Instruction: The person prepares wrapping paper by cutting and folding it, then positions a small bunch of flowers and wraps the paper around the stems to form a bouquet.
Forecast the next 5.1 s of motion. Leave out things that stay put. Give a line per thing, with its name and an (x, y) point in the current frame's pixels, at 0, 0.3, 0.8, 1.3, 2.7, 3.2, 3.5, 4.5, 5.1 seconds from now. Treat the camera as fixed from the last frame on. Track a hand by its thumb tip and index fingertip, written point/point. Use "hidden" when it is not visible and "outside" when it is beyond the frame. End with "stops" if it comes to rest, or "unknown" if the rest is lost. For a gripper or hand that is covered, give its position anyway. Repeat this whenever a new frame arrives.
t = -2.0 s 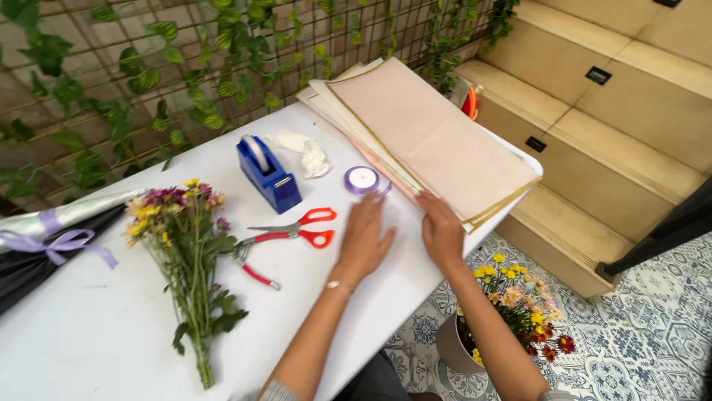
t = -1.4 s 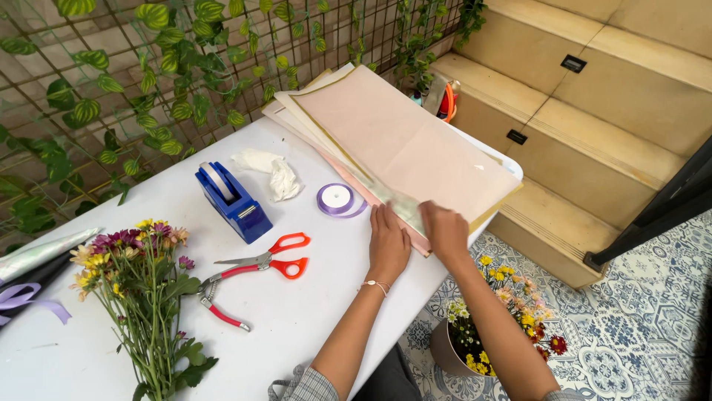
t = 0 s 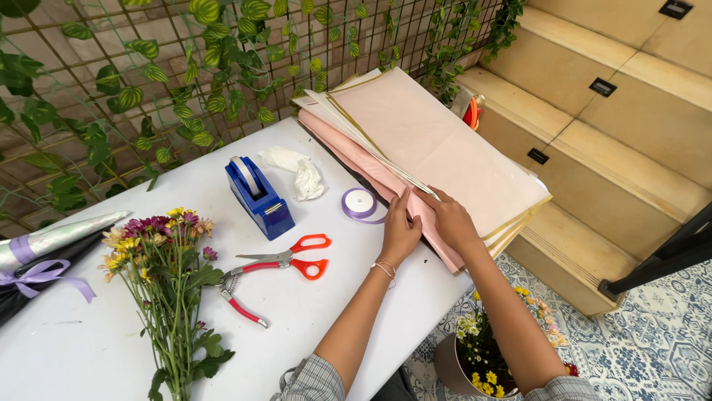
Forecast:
pink gold-edged wrapping sheet: (378, 180) (380, 180) (392, 187) (400, 199) (352, 239) (337, 253) (321, 257) (338, 247) (341, 248)
stack of pale wrapping papers: (434, 150) (432, 155) (439, 155) (445, 154) (430, 170) (435, 163) stops
left hand: (416, 220)/(406, 190) (410, 215)/(407, 179) (389, 189)/(372, 180) (378, 179)/(356, 148) (404, 243)/(382, 215) (384, 276)/(365, 244) (371, 285)/(350, 252) (431, 223)/(432, 194) (272, 215)/(238, 194)
right hand: (436, 205)/(415, 194) (442, 202)/(415, 189) (451, 196)/(426, 180) (463, 186)/(438, 167) (424, 230)/(410, 208) (424, 228)/(409, 205) (389, 239)/(383, 222) (420, 217)/(416, 198) (372, 208)/(390, 196)

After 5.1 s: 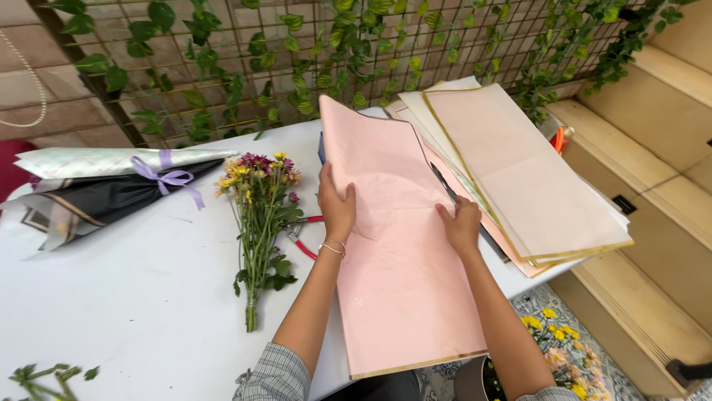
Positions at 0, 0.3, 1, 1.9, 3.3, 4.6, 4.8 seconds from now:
pink gold-edged wrapping sheet: (398, 234) (401, 237) (284, 271) (291, 315) (295, 299) (310, 282) (286, 280)
loose bunch of flowers: (258, 223) (258, 223) (258, 223) (265, 200) (256, 125) (63, 276) (65, 279)
left hand: (350, 185)/(327, 160) (333, 188)/(319, 150) (226, 348)/(184, 325) (239, 325)/(208, 310) (269, 248)/(239, 232) (216, 291)/(185, 272) (223, 295)/(187, 279)
right hand: (436, 205)/(455, 199) (452, 179)/(458, 178) (285, 206)/(273, 188) (285, 234)/(298, 238) (269, 138)/(289, 129) (141, 270)/(111, 245) (131, 272)/(102, 253)

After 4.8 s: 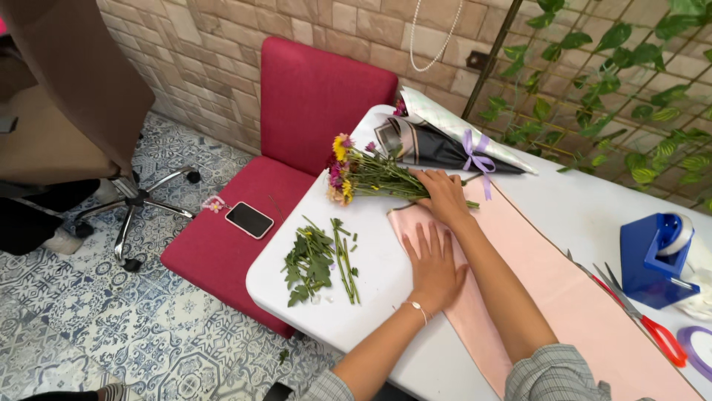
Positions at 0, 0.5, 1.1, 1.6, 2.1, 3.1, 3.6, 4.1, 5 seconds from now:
pink gold-edged wrapping sheet: (528, 301) (545, 327) (560, 362) (543, 365) (535, 341) (527, 321) stops
red-handled pruning shears: (595, 278) (595, 278) (595, 278) (572, 268) (568, 247) (519, 214) (511, 216) (522, 223) outside
left hand: (467, 267)/(447, 234) (453, 285)/(445, 258) (472, 249)/(460, 227) (533, 311)/(518, 268) (526, 286)/(517, 250) (527, 228)/(526, 206) (521, 228)/(517, 210) (532, 238)/(534, 219) (707, 391)/outside
right hand: (414, 199)/(411, 175) (471, 226)/(483, 196) (505, 314)/(524, 284) (547, 271)/(570, 252) (548, 257)/(573, 240) (549, 227)/(540, 214) (528, 242)/(530, 236) (522, 243)/(531, 225) outside

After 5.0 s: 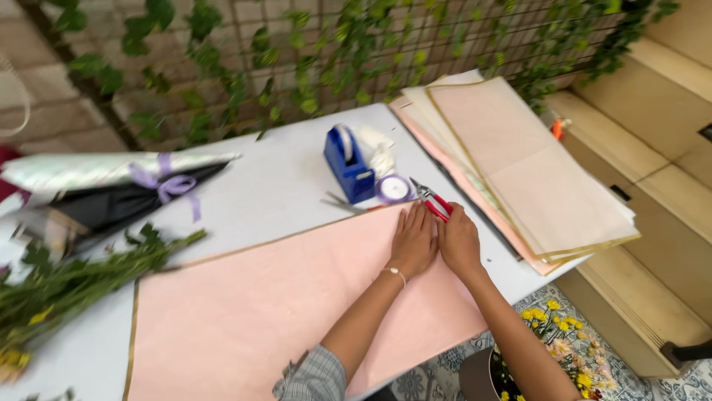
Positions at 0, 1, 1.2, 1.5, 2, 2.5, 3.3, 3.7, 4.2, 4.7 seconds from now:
pink gold-edged wrapping sheet: (300, 312) (300, 312) (300, 312) (286, 341) (284, 329) stops
red-handled pruning shears: (434, 202) (424, 167) stops
orange-handled scissors: (356, 208) (356, 208) (355, 216) (336, 208) (344, 210) (270, 226) (353, 227) (436, 204) (428, 159) (433, 162)
left hand: (436, 239)/(430, 209) (419, 247)/(406, 218) (408, 263)/(395, 229) (330, 242)/(331, 236) (309, 237)/(300, 237) (253, 226)/(259, 205) (336, 197)/(347, 190) (434, 206)/(425, 190) (435, 225)/(433, 204) (375, 181)/(354, 163)
right hand: (438, 217)/(450, 205) (401, 191)/(396, 180) (372, 216)/(369, 208) (331, 223)/(322, 223) (339, 206)/(338, 203) (275, 238)/(279, 201) (351, 256)/(359, 214) (433, 224)/(446, 194) (422, 167)/(435, 153) (387, 196)/(384, 175)

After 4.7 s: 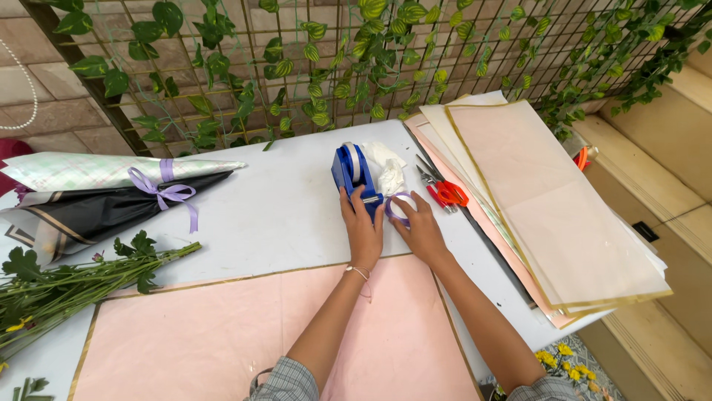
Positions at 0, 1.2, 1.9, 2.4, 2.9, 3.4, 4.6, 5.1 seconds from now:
pink gold-edged wrapping sheet: (267, 345) (285, 357) (305, 328) (307, 336) (303, 345) (307, 345) (305, 351) (305, 351)
purple ribbon roll: (399, 207) (406, 185) stops
blue tape dispenser: (355, 178) (366, 164) stops
left hand: (381, 205)/(361, 184) (286, 310)/(271, 273) (276, 305)/(252, 280) (283, 308)/(258, 285) (283, 319)/(259, 285) (283, 322)/(261, 288) (279, 326)/(255, 293) (280, 327)/(255, 294)
right hand: (393, 220)/(392, 197) (332, 311)/(333, 267) (346, 273)/(341, 249) (297, 259)/(289, 251) (289, 275)/(288, 277) (293, 280)/(295, 273) (305, 270)/(306, 266) (302, 264)/(308, 267)

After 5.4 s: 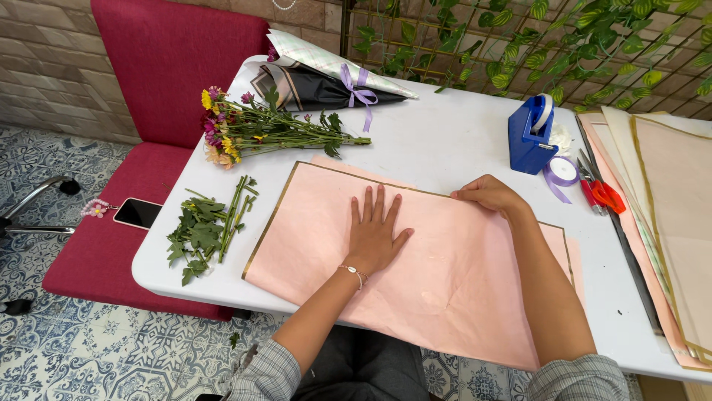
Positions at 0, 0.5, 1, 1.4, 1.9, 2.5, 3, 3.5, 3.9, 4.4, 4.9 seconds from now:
pink gold-edged wrapping sheet: (416, 265) (416, 267) (428, 266) (447, 261) (452, 249) (451, 251) (446, 255) (436, 254) (432, 252) (426, 257) (420, 260)
left hand: (412, 229)/(398, 199) (413, 231)/(400, 200) (410, 234)/(396, 203) (407, 230)/(398, 197) (325, 209)/(309, 198) (297, 201)/(293, 210) (296, 202)/(289, 205) (270, 218)/(265, 222) (266, 223)/(262, 227) (277, 233)/(263, 259) (256, 253)/(243, 231)
right hand: (454, 198)/(454, 201) (454, 204)/(455, 202) (478, 207)/(479, 207) (507, 224)/(508, 220) (528, 212)/(521, 218) (507, 198)/(504, 188) (396, 246)/(388, 217) (476, 241)/(497, 211) (471, 251)/(486, 224) (544, 274)/(564, 273) (538, 259)/(548, 264)

